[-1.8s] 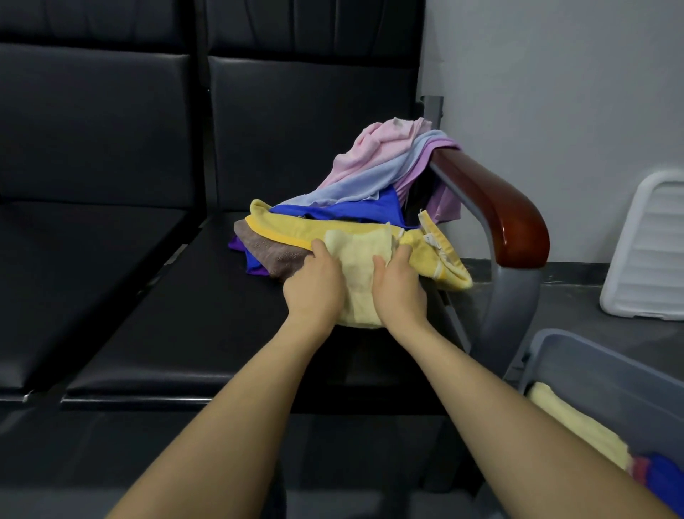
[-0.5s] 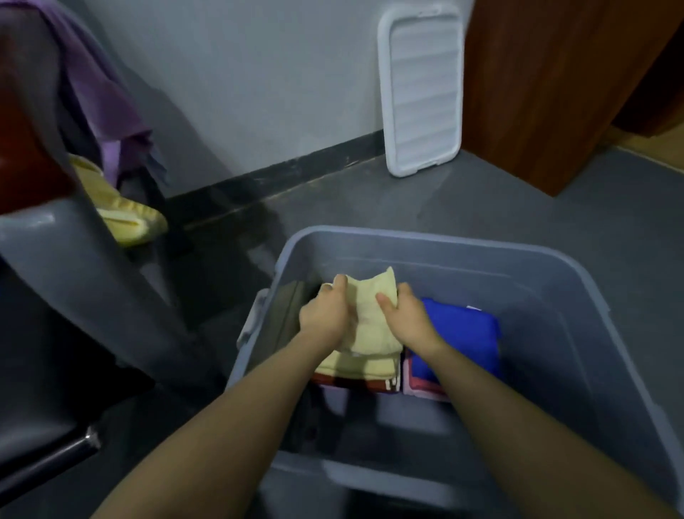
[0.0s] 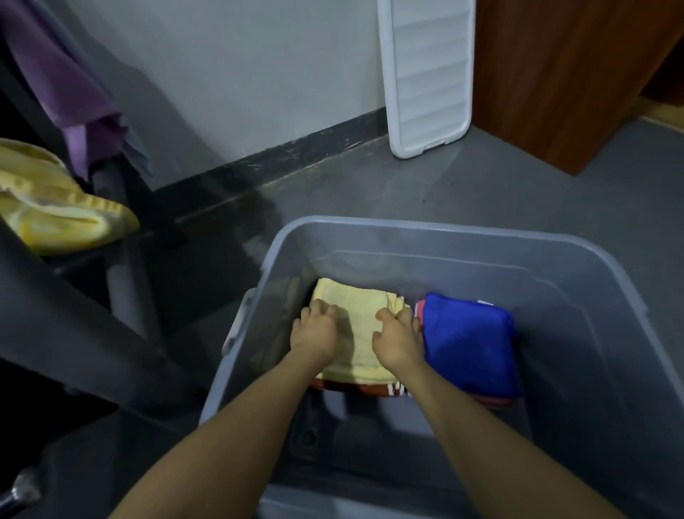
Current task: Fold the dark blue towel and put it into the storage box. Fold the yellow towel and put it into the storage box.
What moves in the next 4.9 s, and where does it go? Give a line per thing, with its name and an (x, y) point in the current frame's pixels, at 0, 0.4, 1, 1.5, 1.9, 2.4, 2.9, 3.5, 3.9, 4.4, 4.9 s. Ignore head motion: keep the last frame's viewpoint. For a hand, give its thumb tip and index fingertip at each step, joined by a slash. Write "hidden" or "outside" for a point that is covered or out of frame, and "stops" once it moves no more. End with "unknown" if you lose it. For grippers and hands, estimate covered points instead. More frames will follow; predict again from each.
left hand: (328, 325)/(331, 306) (329, 278)/(331, 276) outside outside outside outside outside unknown
right hand: (380, 329)/(379, 313) (381, 305)/(386, 309) (138, 172)/(172, 214) outside outside outside outside unknown

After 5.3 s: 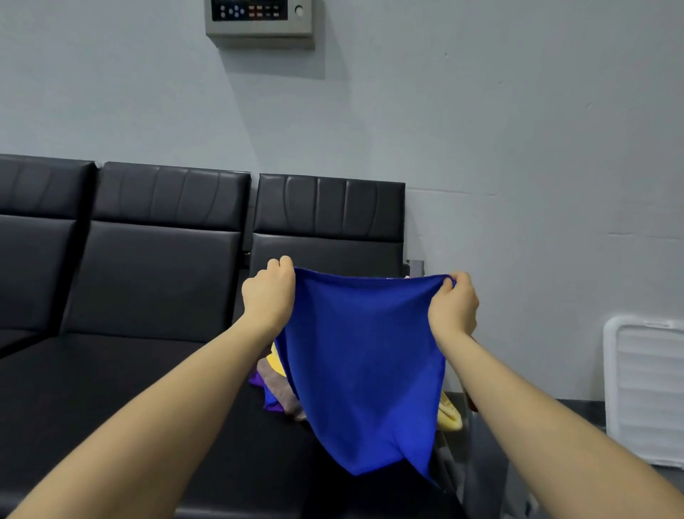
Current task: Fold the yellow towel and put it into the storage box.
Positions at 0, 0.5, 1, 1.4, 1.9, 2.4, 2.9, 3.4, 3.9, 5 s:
dark blue towel: (363, 364) (359, 324) (396, 360) (412, 383) (409, 362) (382, 359) (366, 366) (375, 380) (367, 359) (355, 437)
left hand: (272, 279)/(281, 277) (269, 248)/(282, 234) (287, 264)/(284, 263) (381, 325)/(377, 323) (383, 341)/(382, 345) (349, 314)/(351, 324) (356, 301)/(341, 316) (322, 332)/(326, 332) (287, 287)/(290, 291) (289, 379)/(286, 376)
right hand: (455, 280)/(444, 283) (461, 243)/(453, 243) (458, 264)/(449, 265) (433, 276)/(425, 277) (454, 259)/(445, 256) (462, 273)/(451, 270) (451, 283)/(440, 282) (461, 291)/(448, 291) (455, 278)/(444, 280) (425, 362)/(424, 373)

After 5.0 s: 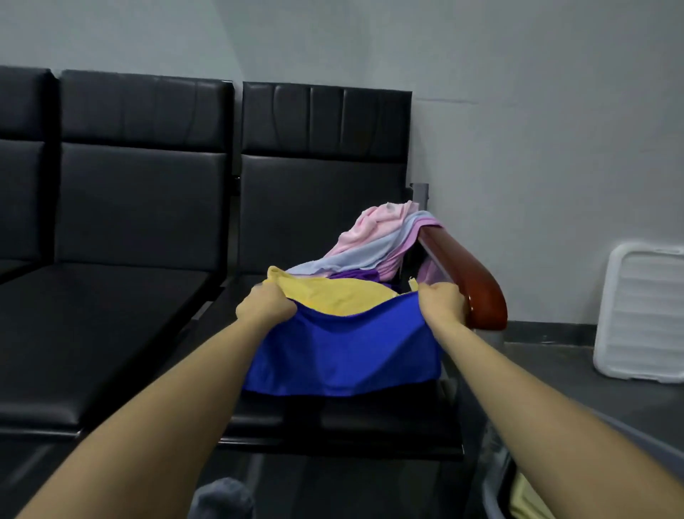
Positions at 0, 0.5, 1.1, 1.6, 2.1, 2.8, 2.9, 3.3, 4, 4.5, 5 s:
dark blue towel: (347, 353) (344, 371) (343, 370) (347, 372) (340, 371) (344, 361) (340, 360) (339, 360) (328, 356) (328, 360) (342, 365)
left hand: (282, 302)/(279, 300) (272, 332)/(273, 338) (304, 328)/(308, 323) (312, 321)/(316, 324) (333, 309)/(329, 312) (317, 309)/(319, 301) (321, 317)/(317, 315) (286, 332)/(284, 332) (279, 323)/(264, 313) (260, 348)/(248, 354) (291, 309)/(285, 313)
right hand: (423, 285)/(421, 297) (416, 333)/(415, 338) (389, 341)/(398, 357) (374, 339)/(390, 353) (347, 327)/(367, 322) (382, 313)/(383, 309) (364, 324)/(373, 321) (392, 335)/(391, 333) (356, 335)/(347, 322) (327, 358)/(322, 335) (316, 356)/(319, 336)

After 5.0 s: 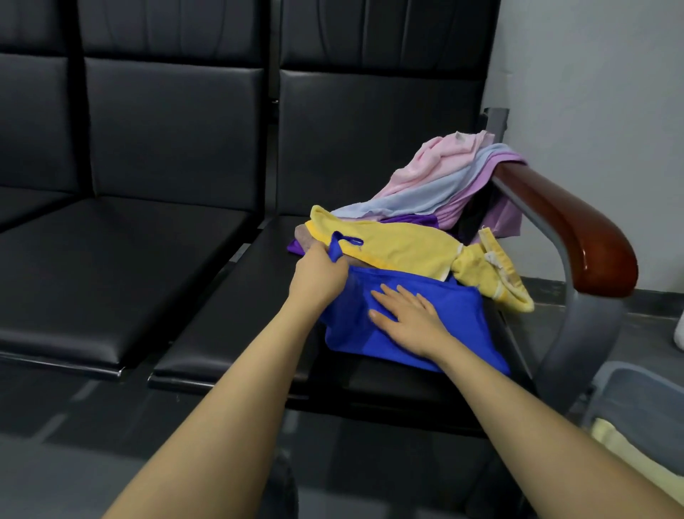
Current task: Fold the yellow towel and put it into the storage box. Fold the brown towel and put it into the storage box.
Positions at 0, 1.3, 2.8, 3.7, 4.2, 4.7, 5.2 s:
dark blue towel: (401, 321) (433, 321) outside (631, 491) stops
left hand: (343, 254)/(335, 257) (402, 284)/(383, 286) (657, 429)/(647, 431) (606, 470)/(614, 442) (666, 458)/(658, 456) outside (526, 214)/(525, 228)
right hand: (369, 309)/(371, 286) (465, 302)/(481, 299) outside (673, 506)/outside outside outside (618, 236)/(600, 239)

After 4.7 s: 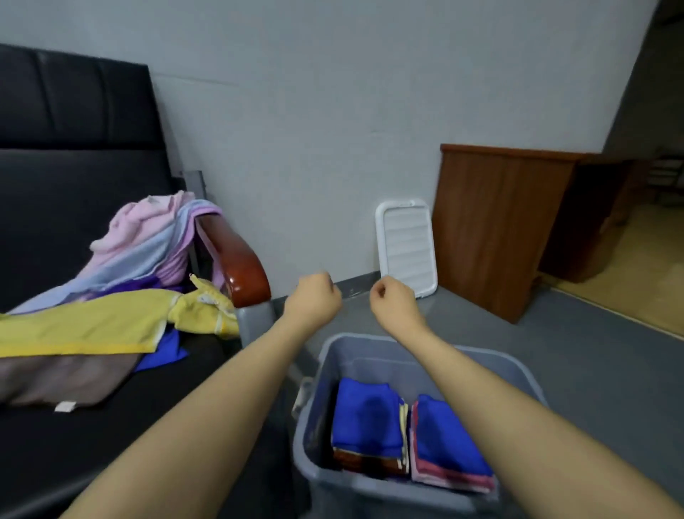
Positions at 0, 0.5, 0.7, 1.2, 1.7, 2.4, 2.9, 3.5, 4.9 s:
yellow towel with patterned border: (118, 321) (118, 321) (118, 321) (172, 321) (148, 298) (136, 291) (133, 287) (138, 347) (155, 370)
left hand: (330, 288)/(328, 295) (168, 262)/(161, 276) (114, 278)/(115, 286) (119, 325)/(119, 314) (64, 252)/(67, 260) outside outside (6, 307)/outside (66, 380)/(72, 349)
right hand: (378, 294)/(373, 300) (229, 262)/(224, 266) (175, 279)/(171, 281) (163, 317)/(157, 302) (133, 279)/(137, 279) (93, 256)/(90, 259) (81, 217)/(77, 223) (56, 300)/(62, 297) (134, 341)/(144, 334)

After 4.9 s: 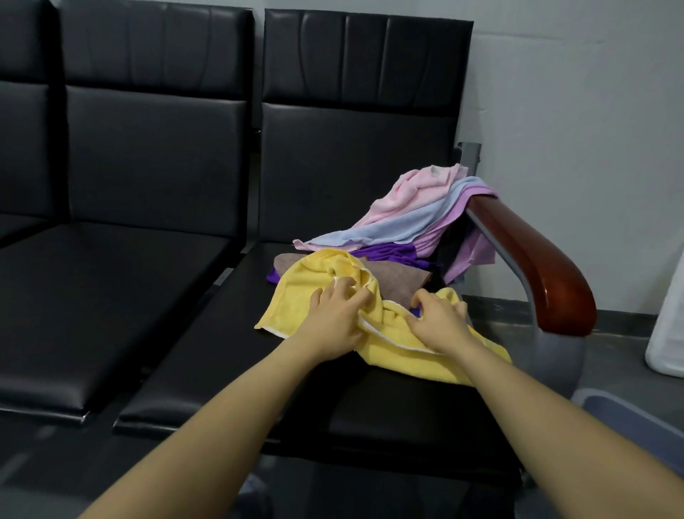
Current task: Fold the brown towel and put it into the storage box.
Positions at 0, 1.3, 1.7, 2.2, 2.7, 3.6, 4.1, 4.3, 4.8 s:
yellow towel with patterned border: (379, 326) (404, 247) (433, 277) (428, 292) (443, 287) (409, 206) (393, 262) (390, 268) (390, 240)
left hand: (362, 327)/(370, 301) (333, 78)/(351, 75) (321, 102)/(328, 72) (445, 72)/(458, 47) (439, 98)/(424, 119) (278, 25)/outside (264, 95)/(272, 95) (262, 107)/(262, 95) (250, 116)/(255, 91)
right hand: (405, 310)/(412, 307) (523, 66)/(534, 109) (582, 47)/(592, 81) (443, 111)/(440, 103) (516, 101)/(503, 113) (664, 40)/(638, 9) (567, 98)/(561, 105) (558, 123)/(551, 123) (594, 125)/(573, 123)

